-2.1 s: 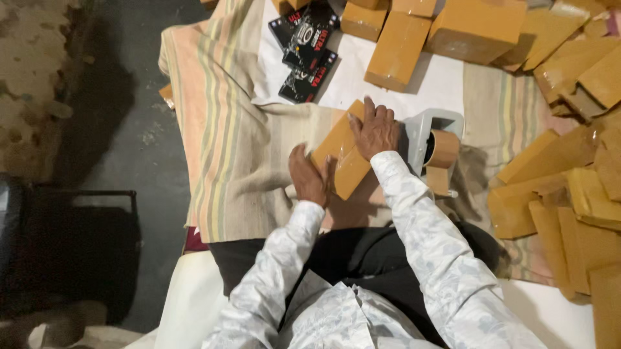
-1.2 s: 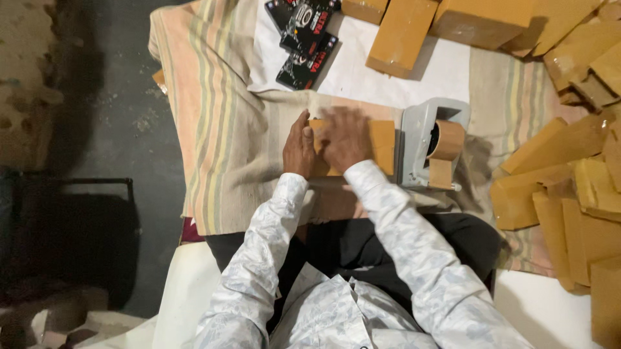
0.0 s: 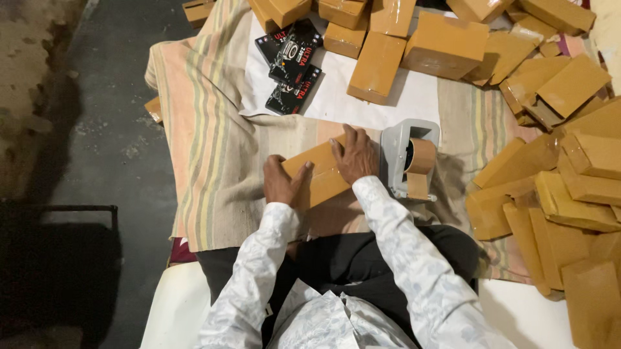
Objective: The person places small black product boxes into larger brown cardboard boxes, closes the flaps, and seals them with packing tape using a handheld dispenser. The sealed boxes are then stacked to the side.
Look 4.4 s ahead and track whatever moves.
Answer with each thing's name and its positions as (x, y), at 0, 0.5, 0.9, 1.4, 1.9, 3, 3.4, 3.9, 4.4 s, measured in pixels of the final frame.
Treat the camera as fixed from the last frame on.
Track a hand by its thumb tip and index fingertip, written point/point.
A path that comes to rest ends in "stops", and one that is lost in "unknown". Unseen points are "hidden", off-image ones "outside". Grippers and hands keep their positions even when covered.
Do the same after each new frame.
brown cardboard box: (322, 173) (323, 161) (332, 149) (342, 154) (327, 174) (327, 170) (371, 51) (376, 35) (376, 35)
left hand: (310, 164)/(281, 161) (306, 157)/(278, 158) (329, 177)/(312, 182) (357, 141)/(346, 120) (301, 149)/(284, 164) (258, 146)/(263, 137) (306, 175)/(293, 163) (308, 175)/(296, 163) (328, 174)/(314, 149)
right hand: (333, 143)/(347, 127) (336, 152)/(363, 139) (335, 132)/(341, 107) (349, 168)/(362, 149) (326, 159)/(341, 142) (358, 199)/(347, 195) (382, 92)/(375, 93) (413, 80)/(413, 81) (446, 90)/(451, 74)

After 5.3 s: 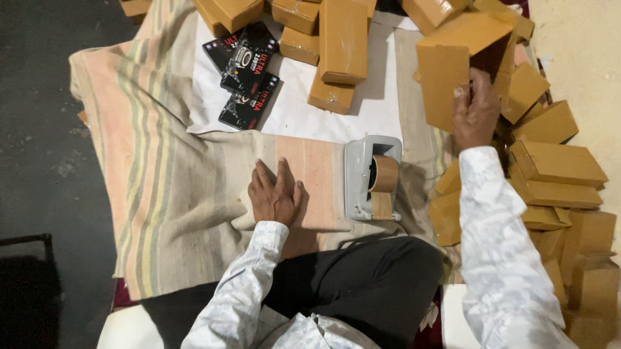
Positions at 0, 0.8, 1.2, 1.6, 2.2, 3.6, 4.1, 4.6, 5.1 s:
brown cardboard box: (464, 70) (302, 183) (302, 183) (302, 183) (302, 183) (296, 169) (305, 164) (301, 172) (298, 174)
black ULTRA product box: (248, 61) (248, 61) (248, 61) (264, 74) (320, 192) (292, 173) (302, 170) (301, 183) (302, 185)
left hand: (299, 183)/(281, 159) (229, 145)/(225, 139) (262, 105)/(233, 80) (263, 116)/(248, 89) (262, 232)/(261, 188) (295, 196)/(267, 155) (299, 195)/(279, 152) (292, 185)/(279, 161) (270, 190)/(264, 169)
right hand: (460, 93)/(462, 82) (338, 246)/(331, 247) (321, 254)/(319, 254) (320, 254)/(319, 252) (379, 232)/(356, 225) (316, 152)/(321, 152) (317, 153)/(335, 123) (326, 154)/(344, 139) (321, 160)/(330, 157)

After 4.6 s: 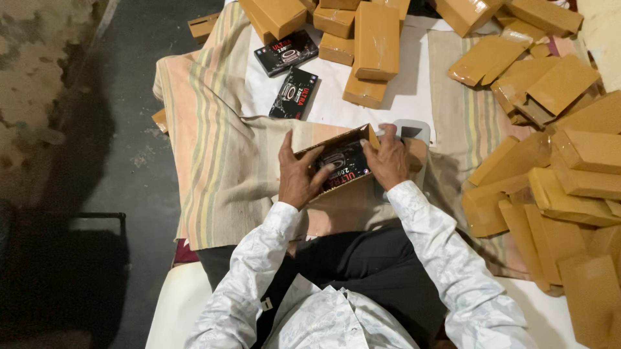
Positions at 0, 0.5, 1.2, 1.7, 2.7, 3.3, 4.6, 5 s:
brown cardboard box: (338, 163) (335, 165) (337, 164) (337, 166) (335, 167) (332, 165) (350, 168) (350, 172)
strip of brown packing tape: hidden hidden hidden (413, 183) (423, 188) (414, 196) (348, 166) (352, 169)
left hand: (331, 168)/(320, 147) (311, 173)/(306, 153) (361, 197)/(369, 152) (363, 196)/(399, 169) (368, 189)/(402, 172) (366, 186)/(400, 171) (355, 199)/(320, 159) (354, 200)/(337, 161)
right hand: (362, 143)/(378, 131) (357, 149)/(365, 148) (385, 195)/(383, 186) (411, 177)/(421, 185) (423, 201)/(417, 206) (411, 213)/(410, 210) (349, 173)/(339, 132) (348, 167)/(341, 127)

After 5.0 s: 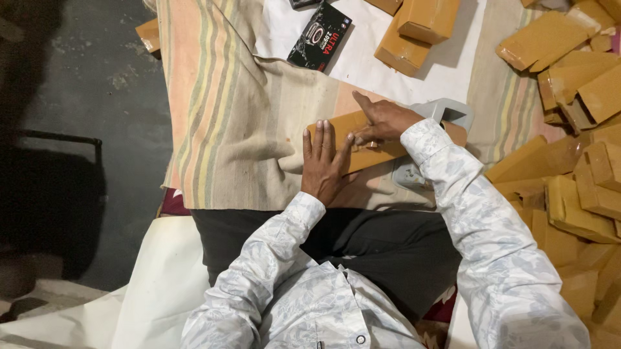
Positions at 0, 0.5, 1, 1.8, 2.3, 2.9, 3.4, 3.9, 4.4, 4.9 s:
brown cardboard box: (357, 142) (359, 138) (355, 137) (360, 139) (357, 140) (353, 154) (348, 140) (358, 136) (359, 124) (364, 131)
left hand: (358, 176)/(351, 131) (357, 176)/(343, 135) (354, 171)/(354, 143) (321, 136)/(310, 116) (325, 128)/(318, 117) (330, 157)/(312, 159) (340, 172)/(327, 167) (338, 160)/(334, 165) (391, 120)/(379, 86) (388, 114)/(382, 77)
right hand: (359, 138)/(359, 88) (391, 108)/(395, 98) (377, 162)/(373, 143) (320, 126)/(336, 91) (338, 110)/(367, 87) (317, 123)/(334, 82) (330, 125)/(359, 94) (336, 145)/(360, 109) (337, 149)/(373, 121) (338, 200)/(373, 170)

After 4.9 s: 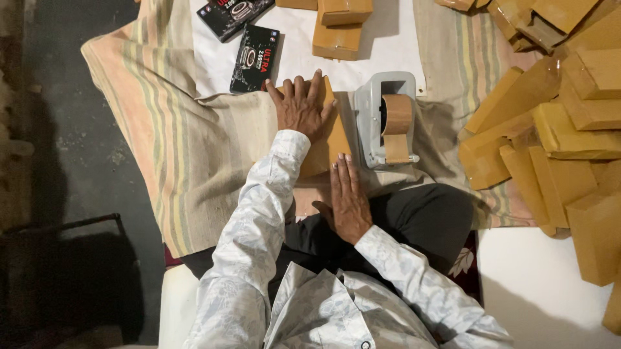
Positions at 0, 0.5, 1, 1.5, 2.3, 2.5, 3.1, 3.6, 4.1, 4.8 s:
brown cardboard box: (315, 128) (300, 146) (297, 146) (309, 154) (316, 139) (319, 141) (308, 140) (311, 137) (300, 135) (309, 134)
left hand: (334, 102)/(315, 70) (289, 124)/(260, 104) (277, 110)/(264, 114) (266, 107)/(269, 133) (322, 116)/(308, 114) (327, 118)/(302, 116) (307, 117)/(294, 120) (311, 118)/(296, 120) (320, 119)/(301, 116) (299, 117)/(286, 91)
right hand: (313, 201)/(335, 162) (313, 156)/(330, 121) (294, 129)/(315, 125) (281, 127)/(285, 121) (327, 113)/(330, 103) (329, 117)/(336, 108) (316, 97)/(320, 99) (318, 100)/(329, 105) (311, 163)/(329, 138) (299, 99)/(300, 86)

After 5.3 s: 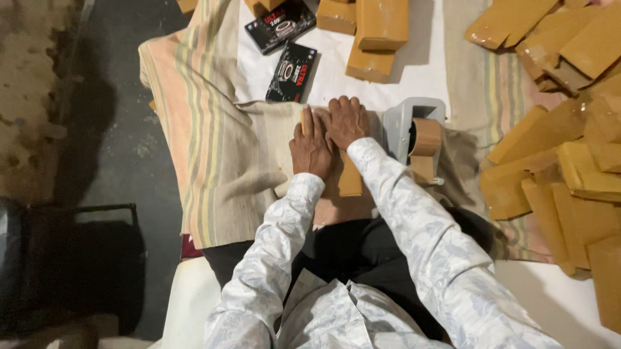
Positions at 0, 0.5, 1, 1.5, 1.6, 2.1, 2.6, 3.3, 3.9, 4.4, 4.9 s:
brown cardboard box: (336, 152) (331, 150) (328, 157) (330, 161) (331, 165) (334, 147) (338, 155) (332, 149) (334, 147) (330, 152) (331, 152)
left hand: (329, 135)/(313, 110) (336, 132)/(322, 104) (358, 152)/(348, 107) (347, 141)/(319, 121) (343, 140)/(315, 118) (306, 143)/(292, 131) (298, 138)/(295, 130) (292, 148)/(284, 141) (292, 139)/(285, 127) (287, 173)/(284, 153) (294, 174)/(286, 155)
right hand: (324, 111)/(333, 109) (339, 139)/(355, 115) (312, 199)/(351, 159) (326, 176)/(351, 147) (325, 175)/(342, 152) (334, 179)/(333, 149) (309, 153)/(317, 124) (311, 129)/(321, 127) (321, 167)/(344, 137) (299, 173)/(307, 142) (309, 183)/(322, 147)

